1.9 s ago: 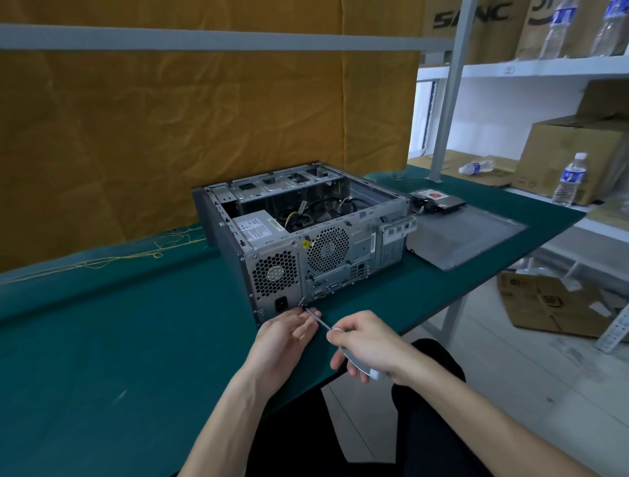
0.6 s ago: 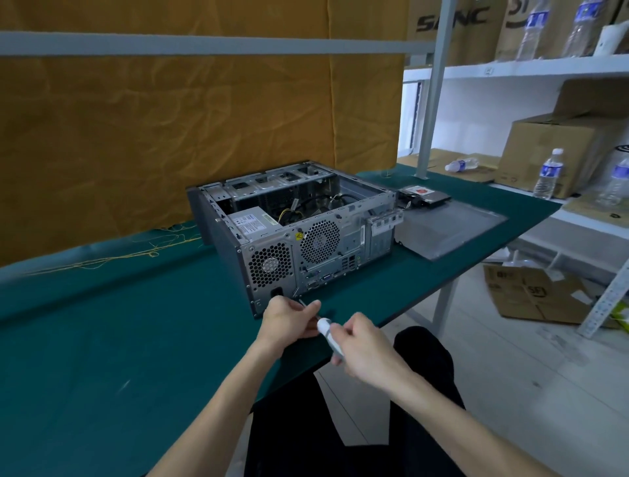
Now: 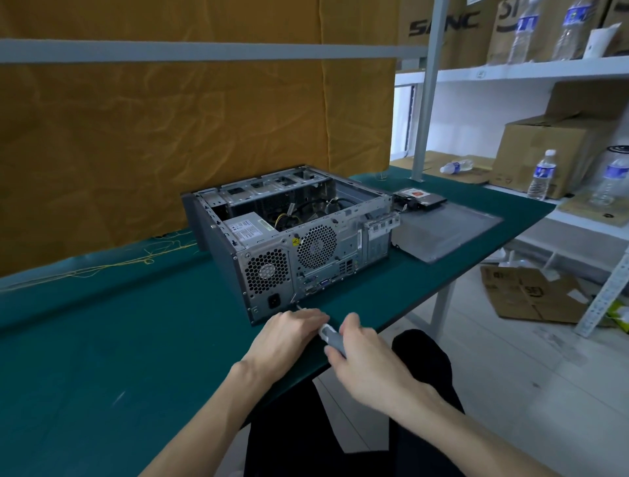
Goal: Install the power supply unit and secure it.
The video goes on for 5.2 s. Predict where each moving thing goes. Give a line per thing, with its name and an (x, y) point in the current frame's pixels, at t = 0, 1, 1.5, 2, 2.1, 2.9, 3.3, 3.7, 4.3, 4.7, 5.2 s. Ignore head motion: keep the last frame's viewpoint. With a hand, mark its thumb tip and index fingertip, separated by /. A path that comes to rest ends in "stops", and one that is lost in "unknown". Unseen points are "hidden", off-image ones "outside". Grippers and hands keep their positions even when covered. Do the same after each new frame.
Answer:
grey and white screwdriver: (329, 335) (335, 337) (331, 342) (323, 343) (328, 335) (329, 340) (330, 335) (327, 332) (327, 333) (339, 335) (433, 216)
left hand: (317, 329)/(328, 316) (316, 323)/(325, 312) (314, 325)/(323, 313) (308, 323)/(319, 315) (311, 321)/(318, 314) (291, 328)/(315, 313) (289, 317)/(307, 307) (264, 253)/(257, 236) (264, 255)/(258, 239) (255, 255)/(258, 240) (373, 174)/(372, 167)
right hand: (324, 341)/(341, 337) (340, 324)/(338, 345) (330, 346)/(351, 338) (319, 351)/(332, 343) (330, 335)/(334, 346) (324, 342)/(337, 342) (327, 339)/(344, 344) (320, 331)/(337, 333) (321, 331)/(340, 347) (334, 334)/(350, 342) (424, 220)/(425, 227)

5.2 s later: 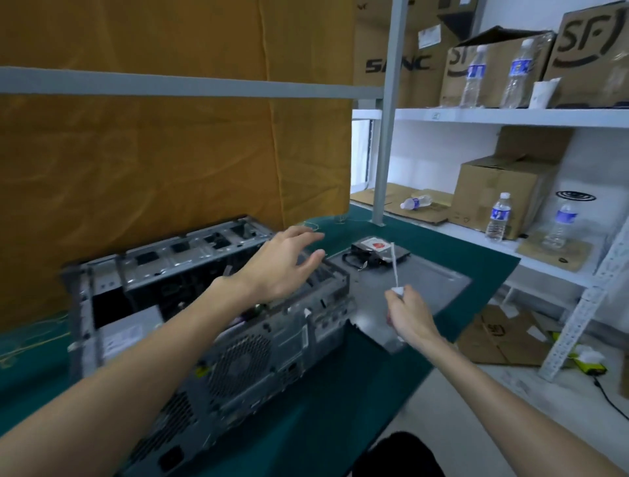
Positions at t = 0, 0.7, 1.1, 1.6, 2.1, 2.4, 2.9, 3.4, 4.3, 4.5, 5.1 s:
grey and white screwdriver: (398, 290) (363, 267) (366, 260) (361, 238) (261, 439) outside outside outside outside outside outside
small screw: hidden hidden hidden hidden (183, 337) (153, 419) (150, 464) outside hidden hidden outside
left hand: (322, 249)/(323, 235) (319, 249)/(324, 258) (324, 246)/(327, 242) (329, 229)/(336, 227) (177, 325)/(202, 333) (139, 410)/(173, 410) (140, 463)/(164, 451) (139, 474)/(160, 457) (141, 471)/(166, 465) (138, 474)/(169, 466) outside
right hand: (388, 294)/(390, 304) (363, 276)/(367, 278) (348, 267)/(350, 264) (332, 233)/(335, 225) (245, 406)/(246, 413) outside outside outside outside outside outside

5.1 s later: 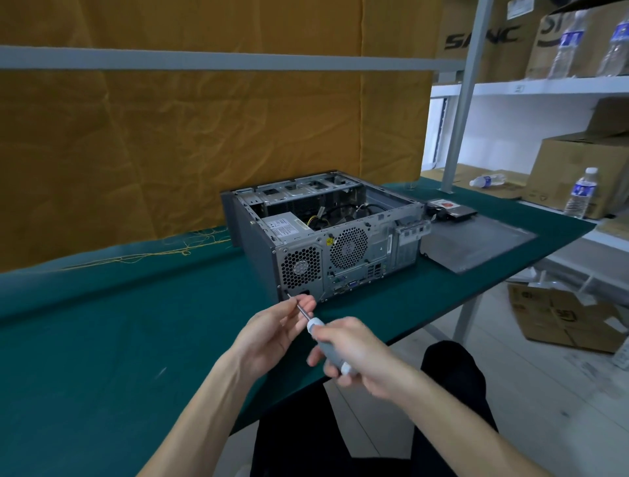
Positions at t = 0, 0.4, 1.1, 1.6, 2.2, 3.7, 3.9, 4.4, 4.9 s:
grey and white screwdriver: (320, 333) (323, 335) (320, 331) (317, 327) (316, 336) (322, 334) (321, 329) (395, 302) (452, 227)
left hand: (296, 301)/(309, 301) (297, 299)/(309, 300) (298, 294)/(310, 301) (294, 295)/(309, 300) (296, 297)/(309, 299) (296, 296)/(308, 300) (297, 296)/(310, 302) (321, 247)/(311, 274) (406, 195)/(403, 189)
right hand: (311, 329)/(314, 336) (313, 325)/(313, 339) (317, 341)/(328, 331) (312, 325)/(322, 335) (303, 338)/(323, 336) (317, 318)/(315, 331) (315, 338)/(330, 328) (393, 294)/(381, 306) (442, 230)/(448, 234)

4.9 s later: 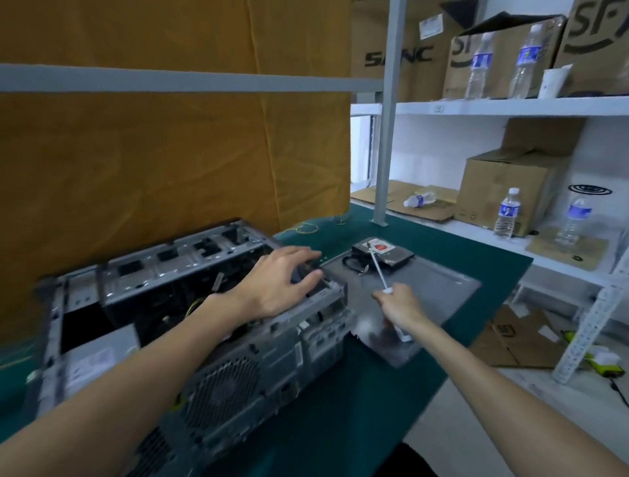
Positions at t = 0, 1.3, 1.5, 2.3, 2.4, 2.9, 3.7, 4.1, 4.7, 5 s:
grey and white screwdriver: (388, 292) (340, 223) (339, 251) outside outside outside outside outside outside outside
small screw: hidden (311, 217) (294, 242) (164, 424) (156, 459) outside (181, 473) outside hidden hidden
left hand: (320, 269)/(318, 253) (306, 220)/(312, 217) (302, 241)/(309, 237) (133, 427)/(166, 389) (129, 456)/(165, 412) outside (189, 457)/(202, 456) (188, 470)/(214, 452) (194, 469)/(216, 465) (194, 471)/(222, 470)
right hand: (377, 295)/(384, 303) (308, 217)/(312, 233) (303, 235)/(298, 253) outside outside outside outside outside outside outside

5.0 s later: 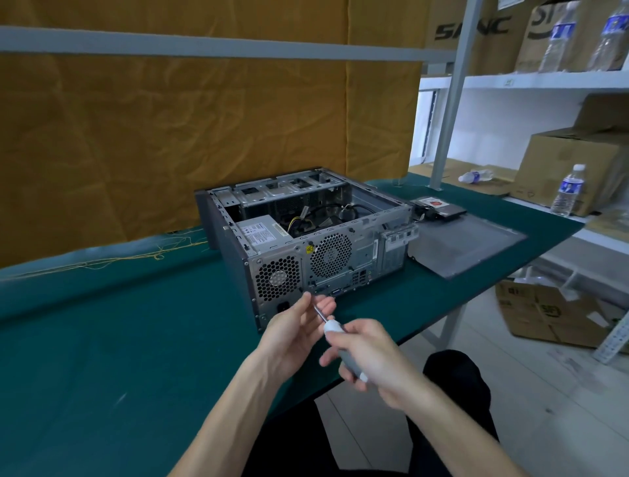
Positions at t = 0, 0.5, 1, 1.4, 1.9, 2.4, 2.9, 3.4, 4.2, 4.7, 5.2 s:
grey and white screwdriver: (336, 334) (340, 327) (341, 329) (338, 332) (339, 327) (338, 330) (338, 329) (337, 340) (334, 345) (440, 298) (427, 229)
left hand: (313, 295)/(327, 300) (295, 287)/(303, 282) (289, 270)/(275, 237) (291, 269)/(278, 237) (289, 268)/(277, 236) (288, 269)/(274, 239) (291, 294)/(271, 241) (291, 294)/(272, 242) (291, 295)/(271, 242) (314, 239)/(303, 231) (387, 187)/(380, 198)
right hand: (329, 331)/(333, 336) (337, 330)/(339, 333) (334, 331)/(343, 333) (329, 333)/(344, 333) (339, 338)/(353, 323) (328, 337)/(346, 333) (332, 329)/(346, 327) (324, 323)/(328, 338) (322, 322)/(324, 343) (423, 284)/(419, 294) (422, 239)/(428, 243)

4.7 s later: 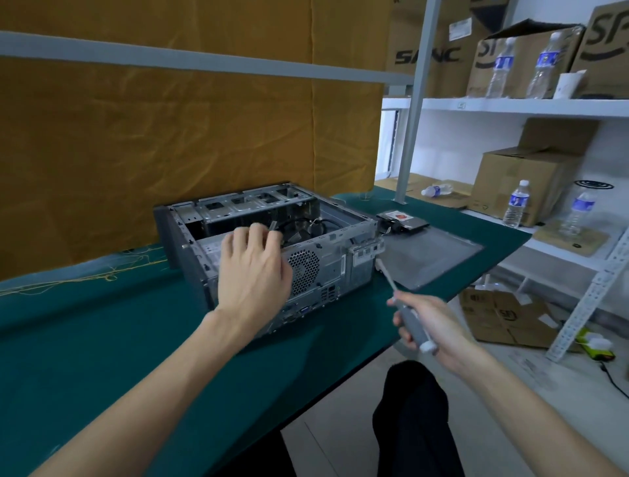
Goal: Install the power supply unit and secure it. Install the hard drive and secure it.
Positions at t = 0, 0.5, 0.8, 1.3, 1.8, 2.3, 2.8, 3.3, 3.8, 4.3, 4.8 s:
grey and white screwdriver: (407, 313) (394, 240) (403, 243) stops
hard drive: (403, 220) (403, 220) (403, 220) (400, 219) (338, 173) (302, 169) (300, 190) (306, 200) (305, 218) stops
left hand: (281, 256)/(270, 248) (354, 202)/(348, 213) (354, 201)/(347, 216) (355, 200)/(349, 214) (329, 161)/(334, 173) (308, 171)/(316, 154) (285, 186)/(282, 180) (279, 188)/(286, 208) (281, 221)/(291, 221) (287, 215)/(290, 215) (288, 214)/(291, 217)
right hand: (390, 299)/(387, 308) (389, 251)/(395, 255) (404, 208)/(409, 212) (385, 221)/(406, 210) (330, 181)/(340, 161) (312, 158)/(308, 170) (317, 184)/(311, 178) (325, 189)/(321, 195) (315, 218)/(322, 214) (317, 226)/(321, 211) (312, 217)/(313, 192)

